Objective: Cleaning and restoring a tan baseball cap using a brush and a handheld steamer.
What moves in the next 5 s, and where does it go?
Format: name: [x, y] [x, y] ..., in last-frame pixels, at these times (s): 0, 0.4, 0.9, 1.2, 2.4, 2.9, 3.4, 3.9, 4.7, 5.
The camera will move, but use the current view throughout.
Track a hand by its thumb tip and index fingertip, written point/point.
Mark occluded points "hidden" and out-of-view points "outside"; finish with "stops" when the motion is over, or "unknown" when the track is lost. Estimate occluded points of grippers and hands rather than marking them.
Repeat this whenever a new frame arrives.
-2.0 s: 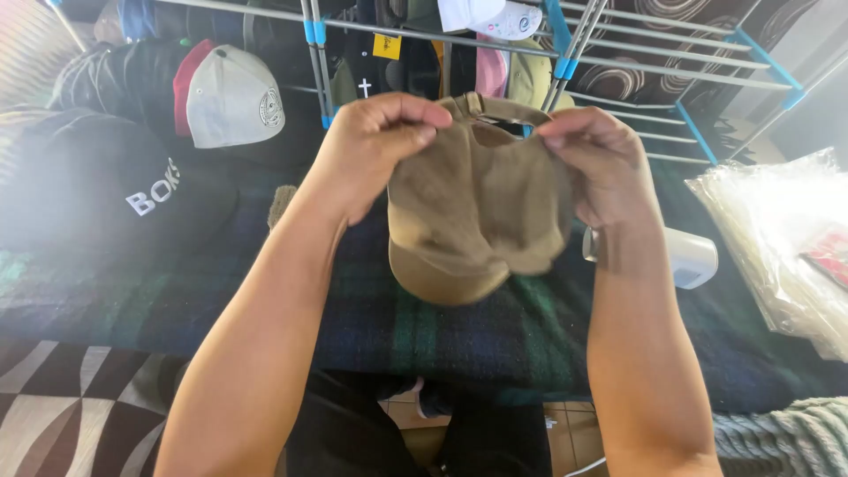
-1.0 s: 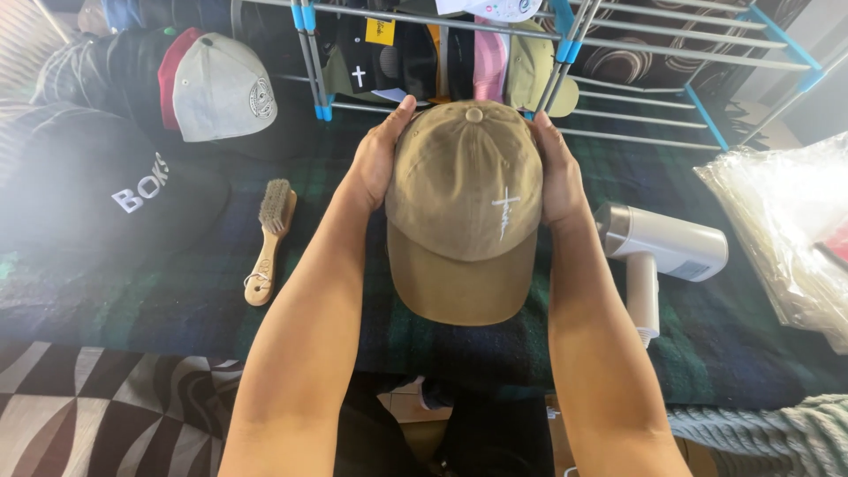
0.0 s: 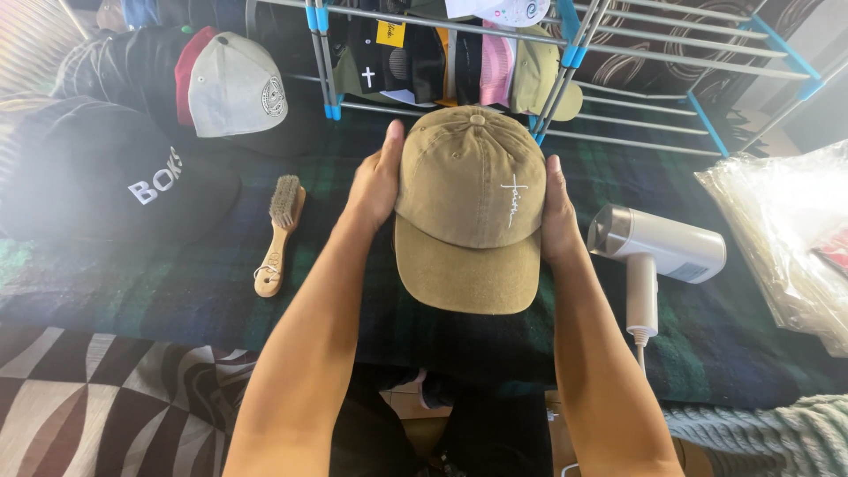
wooden bristle brush: [280, 233] [280, 233] [280, 233] [280, 233] hidden hidden [266, 199] [392, 136] [379, 103] [384, 126]
left hand: [402, 124]/[418, 153] [400, 234]/[390, 210] [396, 245]/[390, 222] [381, 174]/[370, 145] [407, 131]/[423, 129] [306, 187]/[284, 173] [256, 240]/[241, 225] [359, 175]/[372, 153] [386, 131]/[380, 130] [388, 151]/[386, 152]
right hand: [557, 153]/[527, 150] [536, 247]/[548, 216] [530, 258]/[544, 224] [571, 197]/[570, 173] [548, 138]/[505, 152] [561, 183]/[563, 176] [557, 215]/[562, 207] [554, 192]/[557, 179] [575, 148]/[547, 125] [541, 132]/[522, 117]

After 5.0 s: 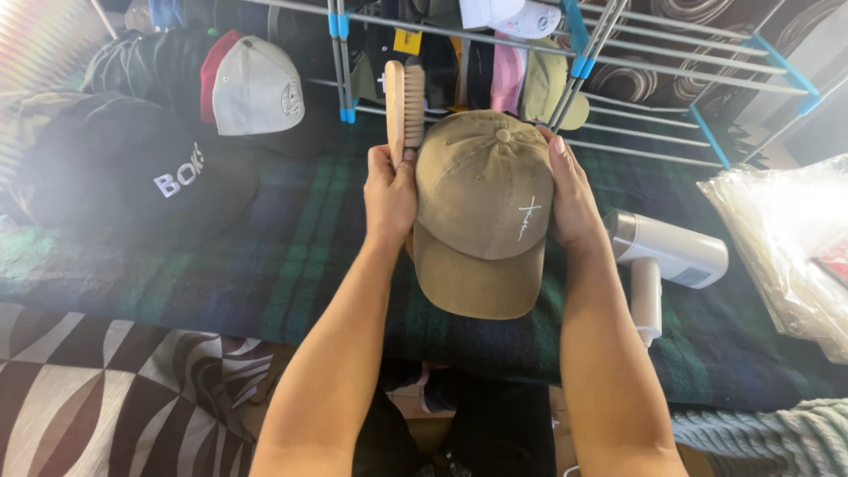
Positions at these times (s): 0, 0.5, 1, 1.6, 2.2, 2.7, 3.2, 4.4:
wooden bristle brush: [400, 130] [415, 110] [389, 226] [382, 245] [424, 160] [388, 251] [478, 171] [405, 236]
left hand: [404, 154]/[401, 155] [418, 134]/[414, 141] [419, 240]/[405, 245] [423, 255]/[403, 264] [418, 190]/[403, 152] [391, 260]/[372, 236] [459, 198]/[464, 164] [414, 265]/[400, 233]
right hand: [553, 139]/[533, 126] [558, 113]/[507, 130] [561, 163]/[551, 140] [533, 259]/[545, 225] [556, 185]/[562, 162] [555, 195]/[559, 172] [550, 180]/[552, 157] [552, 185]/[549, 159]

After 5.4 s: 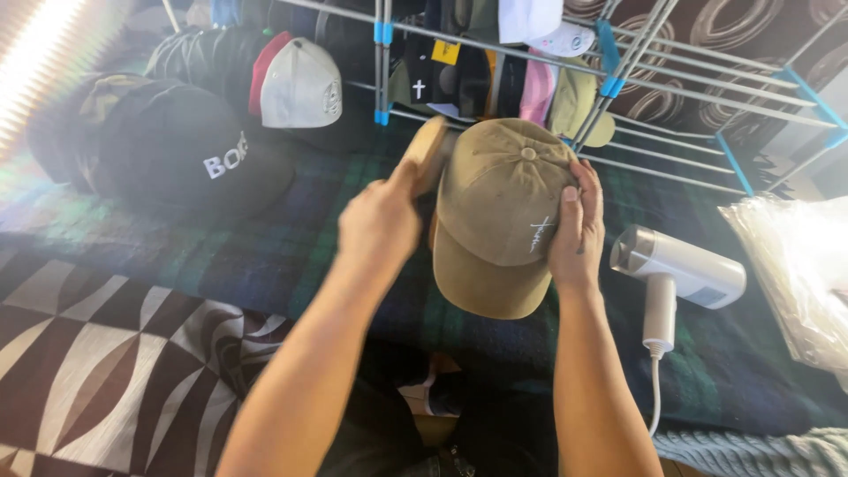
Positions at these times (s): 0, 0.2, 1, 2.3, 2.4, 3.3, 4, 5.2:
wooden bristle brush: [417, 170] [465, 132] [440, 175] [567, 162] [562, 163] [543, 176] [499, 250] [512, 276]
left hand: [399, 198]/[415, 165] [448, 164]/[462, 144] [436, 216]/[431, 182] [428, 269]/[455, 256] [434, 270]/[458, 255] [438, 273]/[450, 264] [394, 261]/[451, 252] [475, 151]/[477, 114]
right hand: [573, 191]/[577, 164] [573, 193]/[577, 166] [572, 195]/[574, 169] [587, 208]/[593, 160] [581, 207]/[580, 157] [570, 213]/[565, 186] [531, 275]/[526, 270] [550, 299]/[528, 278]

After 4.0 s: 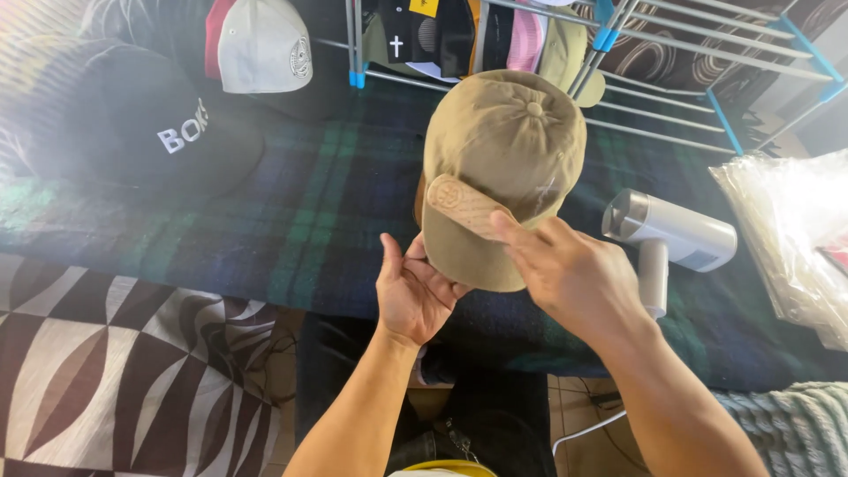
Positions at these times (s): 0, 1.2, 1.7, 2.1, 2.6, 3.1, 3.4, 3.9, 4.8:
tan baseball cap: [501, 176] [499, 178] [495, 181] [493, 180] [494, 179] [493, 183] [494, 184] [492, 181] [486, 186]
wooden bristle brush: [488, 219] [503, 246] [492, 251] [479, 222] [447, 300] [506, 236] [543, 199] [499, 301] [545, 292]
left hand: [378, 236]/[437, 223] [459, 111]/[459, 69] [542, 26]/[530, 84] [539, 22]/[526, 40] [540, 28]/[524, 70] [535, 34]/[523, 69] [538, 34]/[529, 83] [534, 34]/[526, 84] [533, 36]/[521, 85]
right hand: [522, 244]/[517, 238] [541, 268]/[519, 247] [533, 257]/[503, 235] [540, 244]/[497, 204] [500, 300]/[450, 282] [531, 260]/[531, 235] [560, 222]/[568, 191] [531, 309]/[520, 299] [562, 315]/[559, 290]

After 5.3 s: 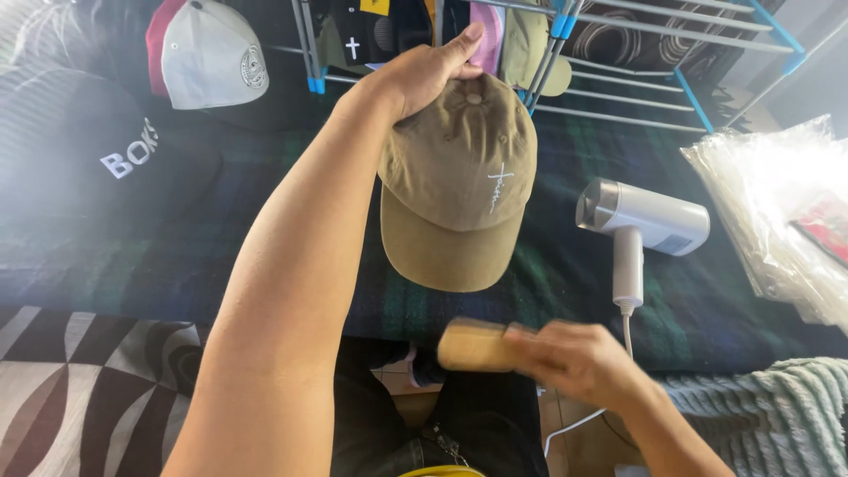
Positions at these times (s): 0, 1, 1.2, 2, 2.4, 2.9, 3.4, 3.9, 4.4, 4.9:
wooden bristle brush: [498, 350] [429, 288] [539, 203] [572, 146] [580, 167] [594, 137] [583, 113] [547, 214] [547, 142] [561, 118]
left hand: [480, 26]/[479, 74] [482, 20]/[483, 71] [481, 17]/[483, 69] [435, 34]/[455, 65] [359, 50]/[374, 57] [422, 245]/[393, 211] [409, 251]/[383, 218] [405, 249]/[392, 222] [407, 252]/[395, 228] [401, 248]/[392, 223]
right hand: [525, 364]/[509, 334] [468, 300]/[446, 275] [533, 243]/[557, 206] [586, 152]/[577, 144] [613, 194]/[593, 158] [603, 168]/[600, 142] [600, 155]/[602, 125] [552, 232]/[560, 211] [562, 180]/[560, 151] [580, 133]/[571, 117]

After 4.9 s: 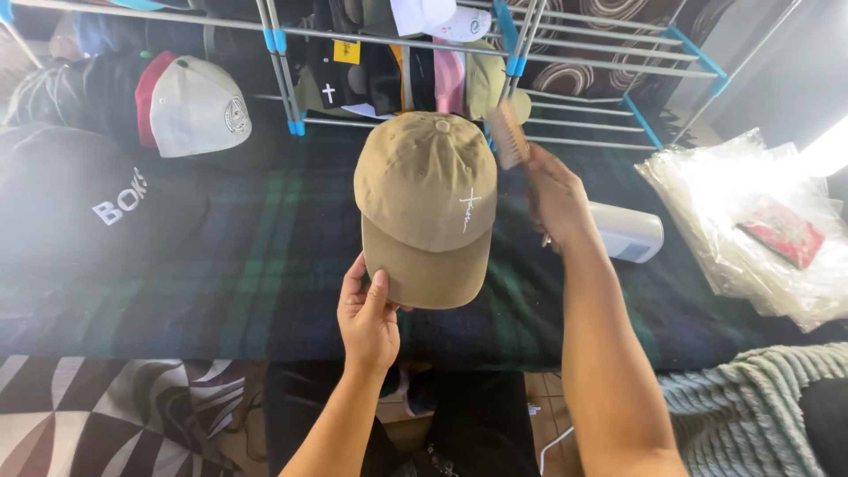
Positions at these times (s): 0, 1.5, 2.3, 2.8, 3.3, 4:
wooden bristle brush: [517, 148] [508, 144] [404, 282] [387, 320] [435, 300] [479, 285]
left hand: [379, 275]/[370, 253] [381, 279]/[364, 251] [387, 281]/[381, 260] [304, 282]/[376, 245] [309, 283]/[379, 250] [376, 281]/[388, 260]
right hand: [534, 161]/[525, 147] [526, 158]/[521, 143] [435, 300]/[408, 281] [423, 336]/[406, 328] [461, 325]/[454, 321] [500, 316]/[492, 294]

